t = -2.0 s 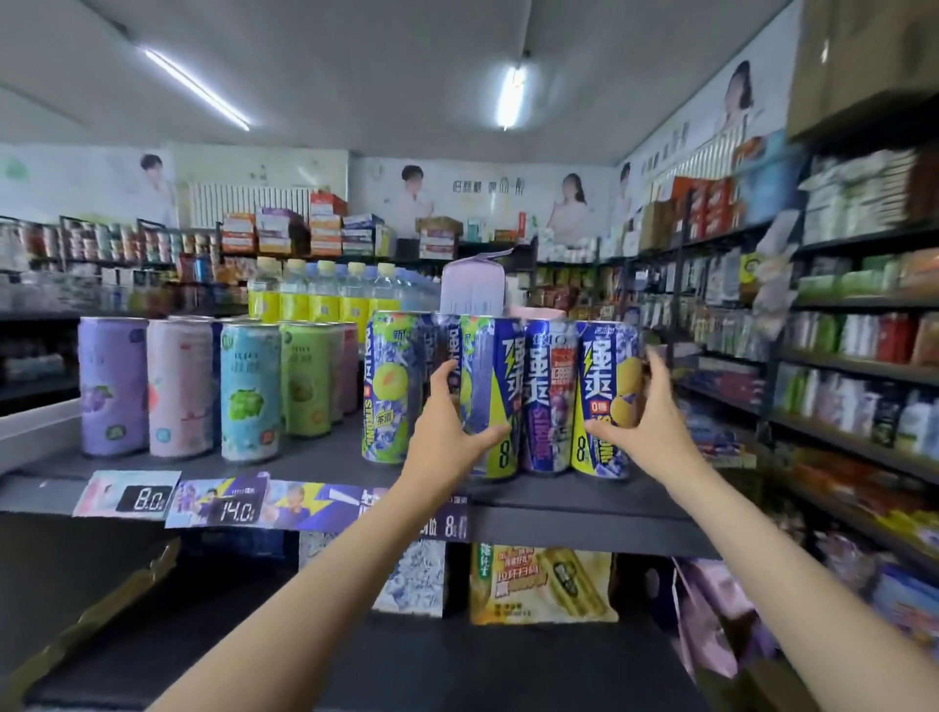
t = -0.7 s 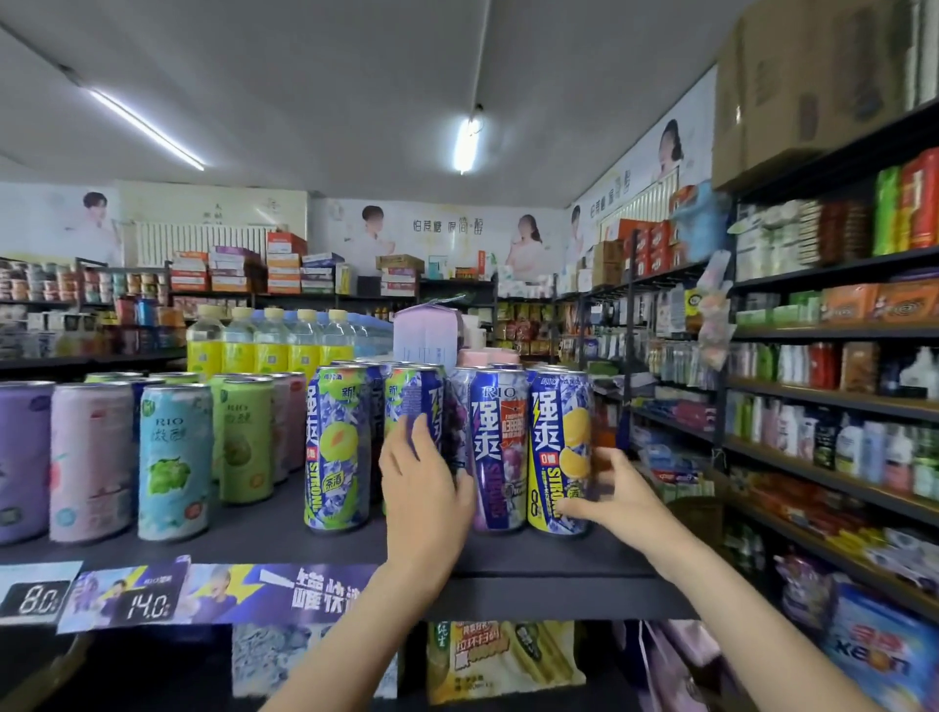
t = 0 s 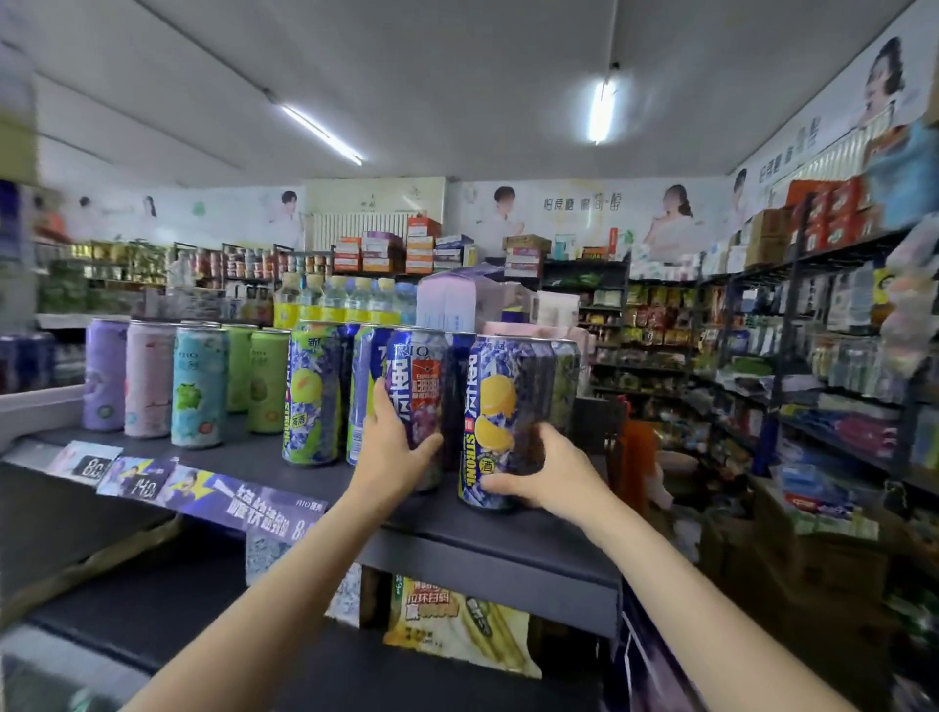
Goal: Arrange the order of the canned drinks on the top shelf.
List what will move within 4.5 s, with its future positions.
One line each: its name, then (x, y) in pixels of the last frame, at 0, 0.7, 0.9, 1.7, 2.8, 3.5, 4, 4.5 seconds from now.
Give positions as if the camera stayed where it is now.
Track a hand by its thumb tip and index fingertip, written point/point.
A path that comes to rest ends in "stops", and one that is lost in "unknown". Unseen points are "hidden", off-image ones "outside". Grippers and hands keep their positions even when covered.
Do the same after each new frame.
blue and yellow lemon can: (496, 423) (488, 421) (483, 421) (481, 417) (513, 415) (526, 414) (546, 414) (556, 417)
left hand: (439, 437)/(382, 376) (513, 462)/(458, 396) (506, 461)/(461, 406) (506, 459)/(462, 410) (524, 469)/(498, 429) (395, 419)/(417, 424) (411, 437)/(385, 411) (425, 445)/(384, 402)
right hand: (473, 479)/(512, 429) (545, 429)/(577, 412) (538, 428)/(567, 410) (508, 446)/(527, 414) (562, 470)/(563, 439) (502, 460)/(536, 427) (507, 455)/(544, 428) (488, 450)/(571, 436)

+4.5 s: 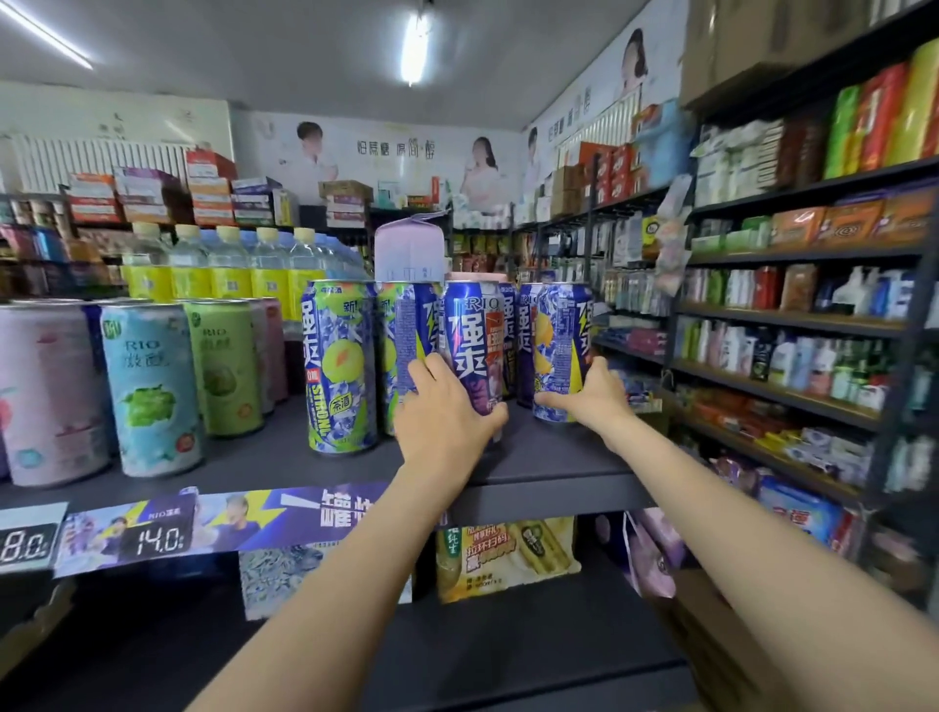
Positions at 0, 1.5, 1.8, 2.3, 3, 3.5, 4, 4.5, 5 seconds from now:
blue and purple can with red label: (474, 366) (415, 372) (415, 372) (417, 375) (396, 374) stops
blue and purple grape can: hidden (485, 354) (504, 364) (588, 369) (584, 352) stops
blue and yellow lemon can: (500, 342) (500, 342) (500, 342) (500, 342) (494, 339) (496, 342) (481, 340) (474, 345) (471, 342)
left hand: (501, 398)/(435, 364) (449, 419)/(401, 365) (445, 417)/(399, 365) (446, 420)/(399, 373) (423, 411)/(375, 359) (424, 413)/(381, 360) stops
right hand: (530, 393)/(588, 367) (455, 392)/(507, 354) (474, 406)/(528, 362) (553, 390)/(634, 322) (475, 343)/(489, 289) (464, 318)/(486, 277) (457, 299)/(478, 277) (482, 323)/(461, 275) (475, 341)/(463, 279)

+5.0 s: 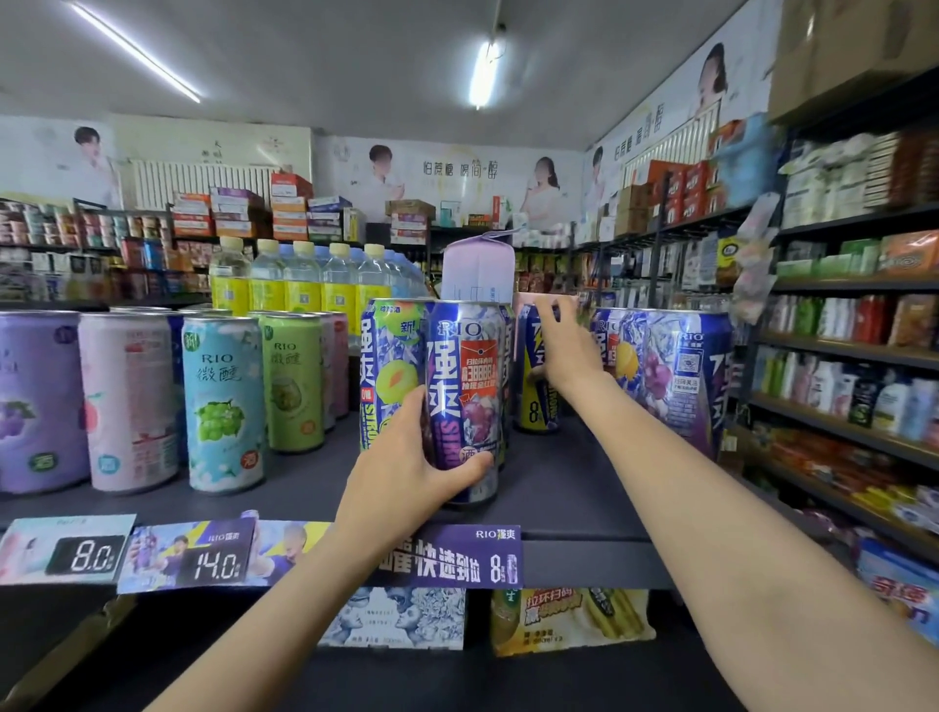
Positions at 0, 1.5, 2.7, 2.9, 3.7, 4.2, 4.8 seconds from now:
blue and purple can with red label: (465, 404) (466, 401) (465, 401) (469, 401) (553, 391) stops
blue and purple grape can: (685, 393) (583, 399) (545, 378) (546, 379) hidden hidden hidden
left hand: (495, 451)/(449, 391) (495, 453)/(453, 397) (492, 453)/(447, 390) (496, 455)/(448, 387) (570, 435)/(537, 386) (582, 429)/(524, 387) (584, 442)/(532, 400)
right hand: (544, 368)/(535, 301) (542, 430)/(607, 388) (519, 428)/(572, 399) (539, 465)/(581, 417) (622, 441)/(670, 401) (617, 446)/(639, 410) (596, 440)/(641, 408)

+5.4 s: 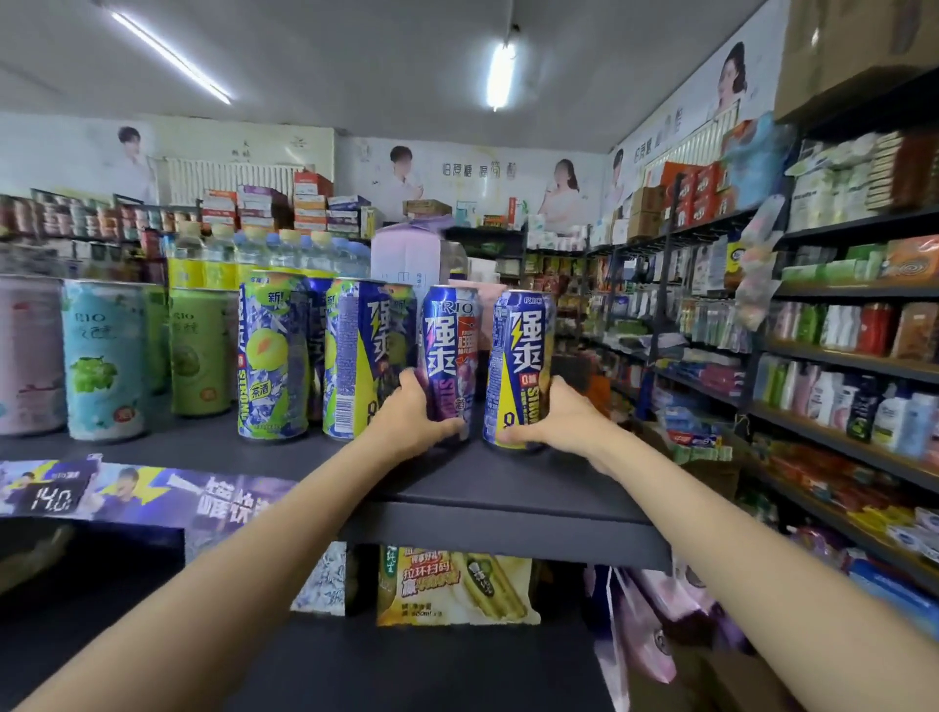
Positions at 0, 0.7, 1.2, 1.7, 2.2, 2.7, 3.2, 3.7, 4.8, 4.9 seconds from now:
blue and green melon can: (273, 357) (273, 357) (273, 357) (273, 357) (273, 357) (273, 357) (273, 357) (280, 357) (239, 348) (238, 348)
blue and green melon can: (357, 360) (357, 360) (357, 360) (357, 360) (357, 360) (357, 360) (357, 360) (357, 364) (418, 373) (418, 373)
blue and yellow lemon can: (518, 370) (526, 371) (524, 369) (524, 370) (524, 369) (517, 370) (486, 364) stops
left hand: (465, 421)/(417, 377) (547, 412)/(492, 387) (543, 409)/(489, 386) (544, 409)/(490, 383) (536, 408)/(486, 363) (450, 403)/(436, 366) (330, 348)/(321, 320) (299, 389)/(249, 332) (247, 380)/(192, 333) (248, 380)/(190, 334)
right hand: (492, 439)/(524, 389) (547, 393)/(561, 382) (529, 395)/(542, 376) (536, 394)/(542, 375) (528, 400)/(538, 376) (519, 417)/(532, 374) (394, 357)/(432, 327) (318, 376)/(395, 344) (299, 375)/(338, 359) (294, 378)/(330, 372)

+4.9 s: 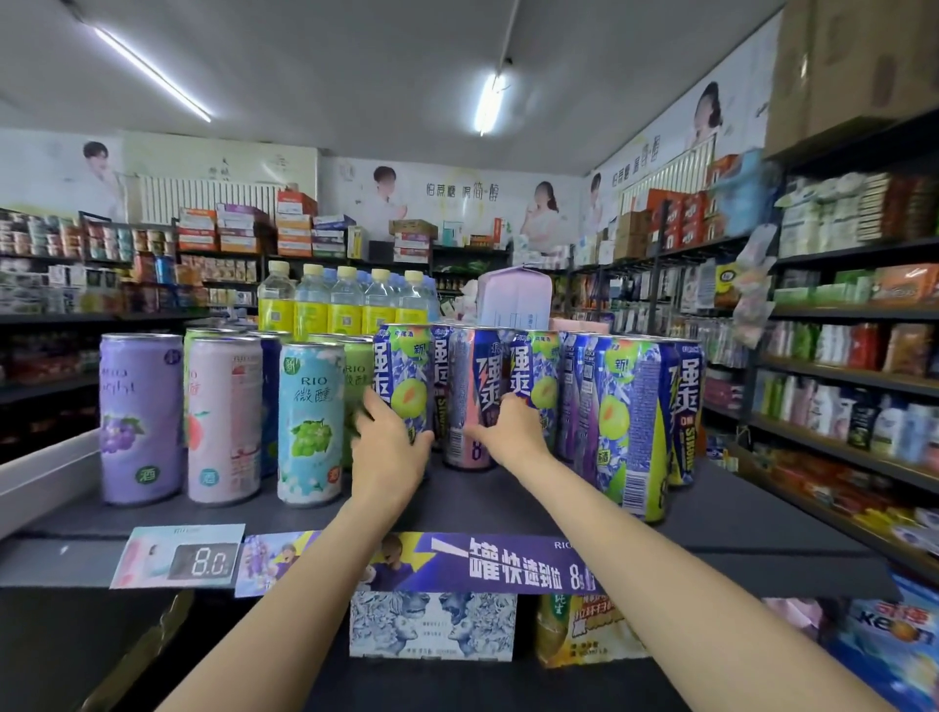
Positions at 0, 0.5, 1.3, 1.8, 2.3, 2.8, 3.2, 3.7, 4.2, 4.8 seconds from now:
blue and pink peach can: (474, 398) (448, 396) stops
blue and green melon can: (537, 392) (535, 395) (492, 409) (456, 413) (454, 409) (457, 412) (457, 410) (524, 406) (533, 398) (535, 399)
dark blue lychee can: hidden (495, 389) (495, 389) (495, 389) (503, 386) (522, 389) (523, 398) hidden hidden hidden
left hand: (428, 431)/(364, 386) (426, 430)/(359, 386) (423, 389)/(373, 359) (481, 430)/(418, 355) (479, 428)/(418, 354) (477, 428)/(416, 359) (477, 427)/(422, 383) (542, 462)/(500, 421) (551, 448)/(515, 407) (556, 441)/(508, 399)
right hand: (461, 426)/(493, 418) (486, 383)/(508, 364) (462, 421)/(508, 354) (503, 436)/(510, 413) (475, 419)/(516, 400) (510, 428)/(547, 403) (578, 403)/(571, 368) (614, 465)/(665, 410) (611, 458)/(646, 412) (601, 474)/(629, 420)

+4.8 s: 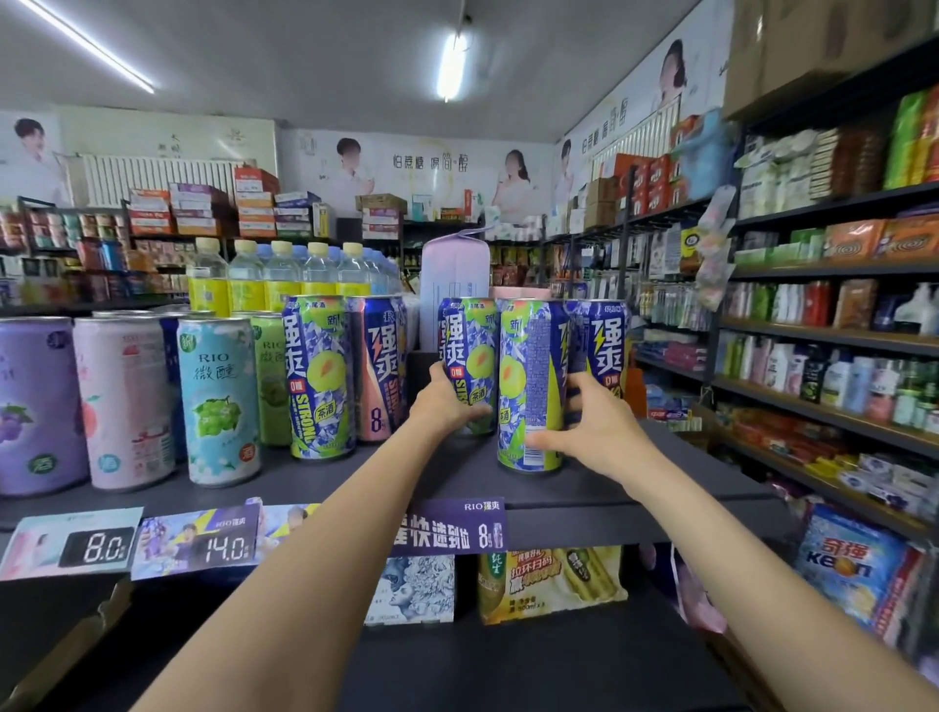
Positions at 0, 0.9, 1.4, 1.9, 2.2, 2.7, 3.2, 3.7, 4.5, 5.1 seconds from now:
blue and green melon can: (531, 385) (518, 384) (467, 379) stops
blue and pink peach can: (380, 368) (380, 368) (380, 368) (380, 368) (380, 368) (380, 368) (380, 367) (386, 375) (299, 393) (286, 390)
blue and green melon can: (469, 367) (449, 359) stops
blue and yellow lemon can: hidden hidden hidden hidden hidden hidden hidden hidden (374, 360) (393, 358)
left hand: (488, 407)/(444, 368) (446, 392)/(406, 340) (426, 413)/(444, 352) (452, 418)/(447, 354) (471, 419)/(442, 355) (429, 398)/(410, 363) (341, 391)/(267, 333) (341, 397)/(271, 328) (330, 383)/(284, 332) (310, 386)/(273, 323)
right hand: (519, 435)/(550, 381) (505, 436)/(535, 396) (448, 421)/(494, 407) (455, 428)/(501, 413) (496, 419)/(523, 406) (480, 395)/(505, 375) (353, 400)/(396, 365) (354, 405)/(407, 371) (360, 413)/(391, 384) (368, 386)/(420, 362)

